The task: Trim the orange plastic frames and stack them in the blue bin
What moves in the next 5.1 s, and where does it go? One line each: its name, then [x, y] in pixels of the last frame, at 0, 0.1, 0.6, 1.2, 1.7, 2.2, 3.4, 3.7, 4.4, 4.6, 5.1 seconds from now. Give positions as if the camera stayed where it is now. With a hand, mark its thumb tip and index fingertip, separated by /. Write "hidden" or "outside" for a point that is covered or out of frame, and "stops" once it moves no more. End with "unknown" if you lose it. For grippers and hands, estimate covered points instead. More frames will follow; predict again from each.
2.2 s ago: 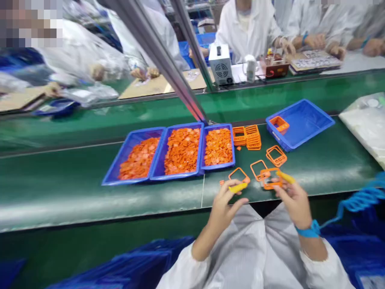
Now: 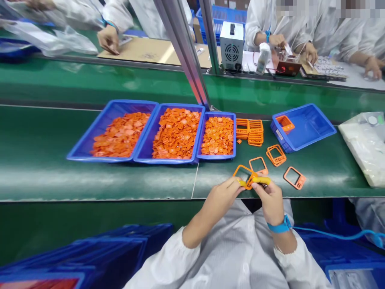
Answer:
orange plastic frame: [244, 177] [244, 178] [246, 179] [248, 179] [227, 173] stops
orange plastic frame: [259, 166] [259, 166] [259, 166] [259, 166] [258, 169] [260, 171] [249, 173] [246, 175] [243, 180] [246, 178] [259, 171]
left hand: [243, 189]/[245, 189] [244, 189]/[247, 190] [243, 190]/[248, 191] [242, 191]/[247, 192] [215, 182]/[223, 179] [187, 139]/[188, 137] [247, 186]/[249, 186] [245, 187]/[246, 186] [248, 187]/[249, 186] [249, 189]/[254, 188] [103, 132]/[111, 127]
right hand: [252, 183]/[252, 181] [253, 182]/[251, 182] [254, 182]/[260, 175] [248, 184]/[249, 180] [260, 175]/[265, 168] [258, 177]/[264, 164] [253, 185]/[250, 180] [250, 190]/[245, 182] [252, 190]/[245, 189] [251, 188]/[247, 184] [263, 178]/[263, 174]

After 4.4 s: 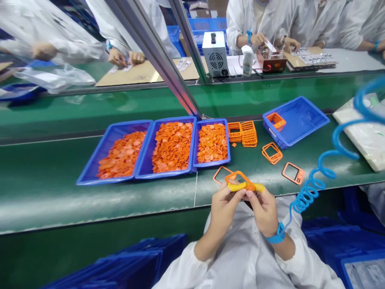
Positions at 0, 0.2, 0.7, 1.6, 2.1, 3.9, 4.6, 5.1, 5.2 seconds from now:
orange plastic frame: [239, 182] [242, 180] [256, 171] [254, 170] [258, 176] [256, 170] [257, 164] stops
left hand: [244, 188]/[247, 187] [245, 191]/[250, 189] [105, 154]/[111, 149] [124, 143]/[131, 143] [245, 185]/[246, 183] [98, 158]/[104, 152] [96, 150]/[98, 159] unknown
right hand: [248, 191]/[242, 190] [247, 189]/[245, 186] [260, 177]/[261, 173] [257, 176]/[258, 174] [259, 181]/[258, 178] [258, 179]/[262, 170] [231, 182]/[233, 166] [232, 181]/[228, 167] [231, 181]/[228, 172]

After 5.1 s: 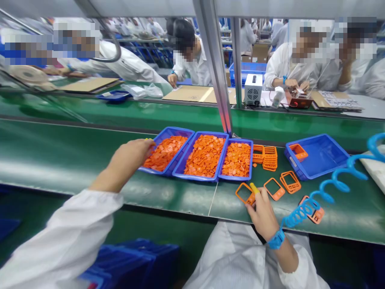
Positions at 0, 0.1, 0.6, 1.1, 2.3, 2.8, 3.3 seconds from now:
orange plastic frame: [245, 194] [246, 196] [264, 197] [265, 201] [256, 204] [259, 202] [257, 199]
right hand: [248, 201]/[247, 185] [248, 200]/[246, 190] [265, 203]/[259, 198] [266, 209]/[259, 204] [251, 212]/[253, 206] [252, 208]/[253, 204] [251, 205]/[253, 203]

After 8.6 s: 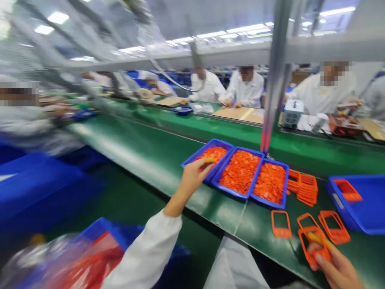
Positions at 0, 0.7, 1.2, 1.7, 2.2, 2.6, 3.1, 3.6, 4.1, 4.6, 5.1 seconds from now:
orange plastic frame: hidden [312, 237] [309, 242] [334, 244] [309, 225] [307, 230] [305, 232] [306, 233] [319, 231] [378, 191] [355, 192]
orange plastic frame: [281, 224] [281, 224] [281, 224] [281, 224] [284, 229] [299, 225] [298, 227] [300, 229] [315, 227] [377, 189] [354, 191]
orange plastic frame: [309, 223] [309, 223] [309, 223] [309, 223] [307, 226] [306, 232] [304, 234] [304, 235] [318, 232] [377, 193] [354, 194]
left hand: [212, 167]/[214, 165] [302, 242]/[305, 244] [301, 242]/[312, 247] [284, 239]/[291, 227] [291, 239]/[288, 229] [307, 237]/[305, 226] [307, 238]/[308, 224] [306, 239]/[309, 227] [310, 236]/[330, 226] [312, 233]/[321, 220] [305, 226]/[310, 216]

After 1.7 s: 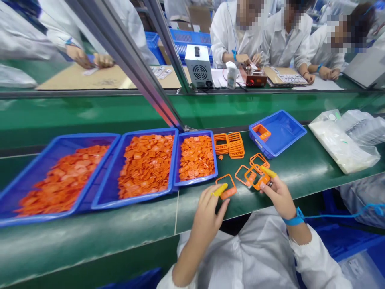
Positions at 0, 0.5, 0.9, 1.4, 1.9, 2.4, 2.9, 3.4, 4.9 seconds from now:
orange plastic frame: [260, 179] [245, 175] [245, 179] [243, 183] [244, 183] [249, 176] [280, 125] [270, 132] [269, 131]
orange plastic frame: [226, 187] [230, 190] [242, 177] [240, 180] [242, 180] [249, 174] [280, 125] [270, 132] [269, 130]
orange plastic frame: [245, 176] [244, 176] [245, 181] [243, 184] [244, 184] [250, 178] [280, 127] [270, 134] [269, 133]
orange plastic frame: [259, 162] [259, 162] [259, 162] [259, 162] [259, 162] [259, 162] [259, 162] [259, 162] [233, 194]
orange plastic frame: [259, 164] [259, 164] [259, 164] [259, 164] [259, 164] [259, 164] [259, 164] [259, 164] [234, 195]
left hand: [227, 200]/[229, 188] [232, 197]/[228, 190] [246, 184]/[243, 177] [246, 186]/[244, 175] [246, 186]/[246, 176] [246, 183]/[255, 169] [246, 181]/[248, 168] [242, 178]/[244, 168] [236, 206]/[235, 189]
right hand: [259, 183]/[258, 170] [249, 180]/[249, 179] [254, 178]/[249, 183] [251, 183]/[252, 189] [249, 185]/[247, 181] [248, 186]/[244, 174] [275, 132]/[279, 127] [266, 129]/[269, 128] [199, 161]/[190, 162]

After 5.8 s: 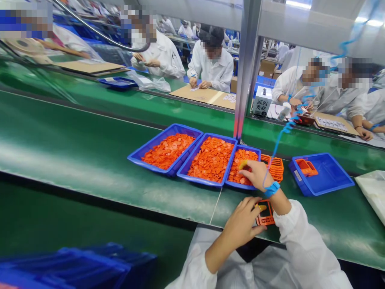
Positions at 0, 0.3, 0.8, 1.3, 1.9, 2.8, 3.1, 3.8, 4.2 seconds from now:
orange plastic frame: [265, 213] [264, 207] [264, 207] [263, 207] [263, 208] [278, 208] [275, 208] [277, 203] [268, 209]
left hand: [264, 229]/[265, 212] [261, 219]/[266, 201] [258, 217]/[266, 200] [259, 218]/[268, 200] [259, 222]/[264, 200] [208, 166]/[212, 161] [203, 172]/[204, 172] [240, 200]/[237, 199] [263, 218]/[262, 217]
right hand: [240, 172]/[239, 172] [274, 195]/[272, 194] [270, 220]/[267, 220] [266, 219]/[267, 217] [268, 222]/[267, 211] [283, 215]/[276, 210] [281, 214]/[274, 208] [279, 211]/[275, 209] [271, 219]/[265, 215]

